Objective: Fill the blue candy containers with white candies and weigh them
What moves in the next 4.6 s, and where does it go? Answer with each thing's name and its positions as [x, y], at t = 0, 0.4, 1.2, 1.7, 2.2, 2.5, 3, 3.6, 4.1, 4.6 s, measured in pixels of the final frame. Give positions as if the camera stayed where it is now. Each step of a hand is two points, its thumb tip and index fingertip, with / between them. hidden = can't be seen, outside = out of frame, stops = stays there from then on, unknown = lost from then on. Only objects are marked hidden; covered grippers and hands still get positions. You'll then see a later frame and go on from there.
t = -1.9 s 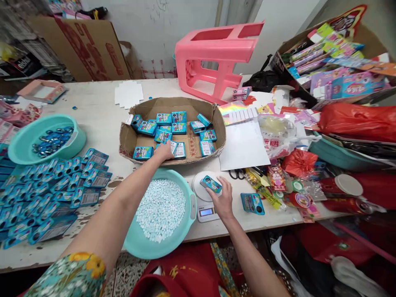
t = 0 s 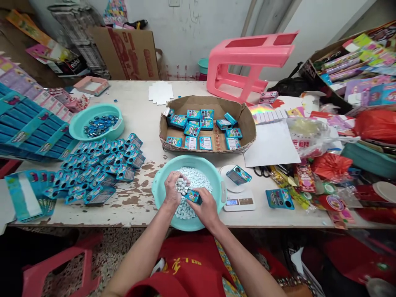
blue candy container: [193, 196] [195, 196] [197, 192] [211, 194] [210, 188] [203, 193] [195, 193] [197, 192] [198, 193] [196, 189]
left hand: [181, 173]/[182, 177] [184, 170]/[183, 173] [188, 169]/[190, 180] [190, 191]/[185, 189] unknown
right hand: [188, 200]/[191, 191] [189, 197]/[192, 189] [193, 194]/[195, 186] [208, 196]/[212, 188] [209, 192]/[214, 185] [201, 195]/[203, 188] [190, 197]/[194, 189] [193, 197]/[196, 189] [198, 197]/[200, 188] [196, 189]/[198, 182]

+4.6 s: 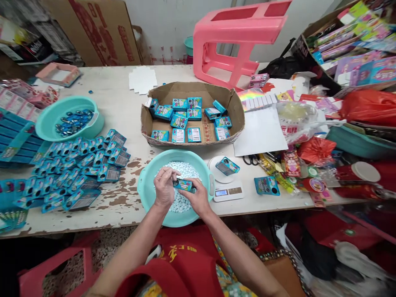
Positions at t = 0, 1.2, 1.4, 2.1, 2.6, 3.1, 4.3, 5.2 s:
blue candy container: [227, 167] [205, 156] [202, 178] [192, 190] [179, 196] [226, 218] [263, 219] [259, 215]
blue candy container: [184, 186] [231, 169] stops
left hand: [173, 171]/[175, 177] [208, 159]/[201, 150] [200, 177]/[196, 166] [172, 173]/[177, 174] [179, 184]/[177, 184] [205, 181]/[205, 180] [203, 199]/[200, 197] [234, 165]/[231, 165]
right hand: [181, 188]/[184, 180] [237, 168]/[244, 162] [212, 185]/[216, 171] [192, 197]/[193, 187] [184, 209]/[189, 195] [228, 224]/[226, 210] [265, 224]/[265, 216] [262, 219]/[262, 212]

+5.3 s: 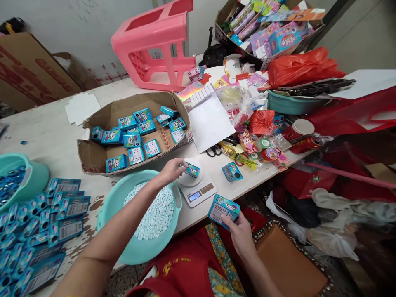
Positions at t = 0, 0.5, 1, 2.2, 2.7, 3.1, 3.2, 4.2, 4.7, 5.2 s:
blue candy container: [224, 211] [231, 210] [226, 213] [101, 199] [79, 225] [75, 231] stops
blue candy container: [191, 170] [191, 170] [191, 170] [197, 172] [190, 173] [190, 173] [190, 173] [144, 205] [64, 259] [63, 259]
left hand: [186, 169]/[187, 169] [187, 160]/[185, 159] [152, 205]/[154, 202] [113, 199]/[100, 191] [78, 230]/[62, 228] [159, 216]/[159, 208] [165, 220]/[166, 214] [117, 251]/[106, 222] [67, 266]/[66, 260] [62, 266]/[48, 255]
right hand: [223, 215]/[226, 206] [231, 213]/[234, 205] [226, 220]/[229, 210] [194, 181]/[199, 172] [209, 196]/[213, 187] [213, 219]/[215, 210] [213, 220]/[216, 211] [135, 226]/[135, 209] [193, 199]/[194, 190] [246, 188]/[234, 175]

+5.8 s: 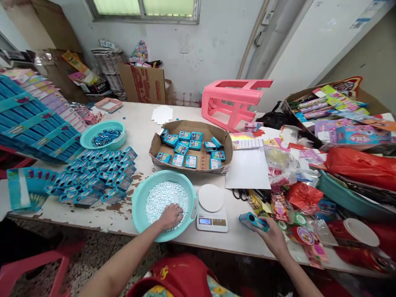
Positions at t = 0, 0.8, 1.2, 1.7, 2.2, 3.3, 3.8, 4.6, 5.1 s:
blue candy container: [254, 223] [188, 220] [175, 208] [173, 204] [173, 203] [185, 195] [176, 201] [170, 202] [173, 200]
left hand: [183, 216]/[183, 215] [180, 214]/[176, 216] [161, 188]/[162, 192] [158, 181]/[160, 185] [161, 180]/[163, 186] unknown
right hand: [254, 226]/[258, 220] [191, 214]/[192, 209] [170, 210]/[173, 202] [165, 208]/[168, 199] [166, 206]/[170, 197] [181, 196]/[187, 191] [171, 203]/[175, 196] [167, 203]/[169, 195] [167, 201]/[170, 194]

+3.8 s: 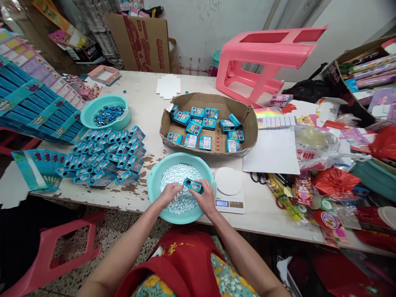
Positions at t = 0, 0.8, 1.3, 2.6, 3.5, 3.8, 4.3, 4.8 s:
blue candy container: [194, 186] [189, 187] [192, 185] [233, 175] stops
blue candy container: [190, 141] [190, 141] [190, 141] [198, 127] [202, 196] [217, 187] [206, 185] [203, 184]
left hand: [184, 187]/[181, 193] [179, 166]/[181, 171] [183, 167]/[184, 172] [201, 140]/[195, 120] [204, 180]/[208, 191] [198, 170]/[198, 171] [187, 199]/[179, 189] [192, 201]/[190, 197]
right hand: [191, 189]/[194, 182] [187, 189]/[189, 181] [188, 188]/[191, 180] [243, 187]/[249, 182] [201, 207]/[204, 183] [209, 193]/[214, 181] [201, 190]/[207, 183] [200, 188]/[205, 181]

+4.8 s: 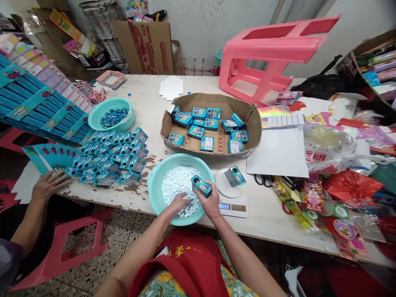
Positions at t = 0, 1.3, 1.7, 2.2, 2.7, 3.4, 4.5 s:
blue candy container: [202, 186] [185, 188] [186, 188] [204, 182] [204, 179] [185, 195] [184, 194]
left hand: [191, 202]/[189, 199] [173, 167]/[175, 174] [177, 165]/[179, 170] [188, 177]/[188, 180] [188, 212]/[185, 210] [174, 173]/[174, 178] [171, 170]/[177, 173]
right hand: [198, 190]/[204, 183] [181, 192]/[184, 184] [183, 191]/[186, 183] [202, 184]/[209, 179] [204, 181]/[211, 177] [183, 197]/[186, 190] [182, 196]/[184, 187]

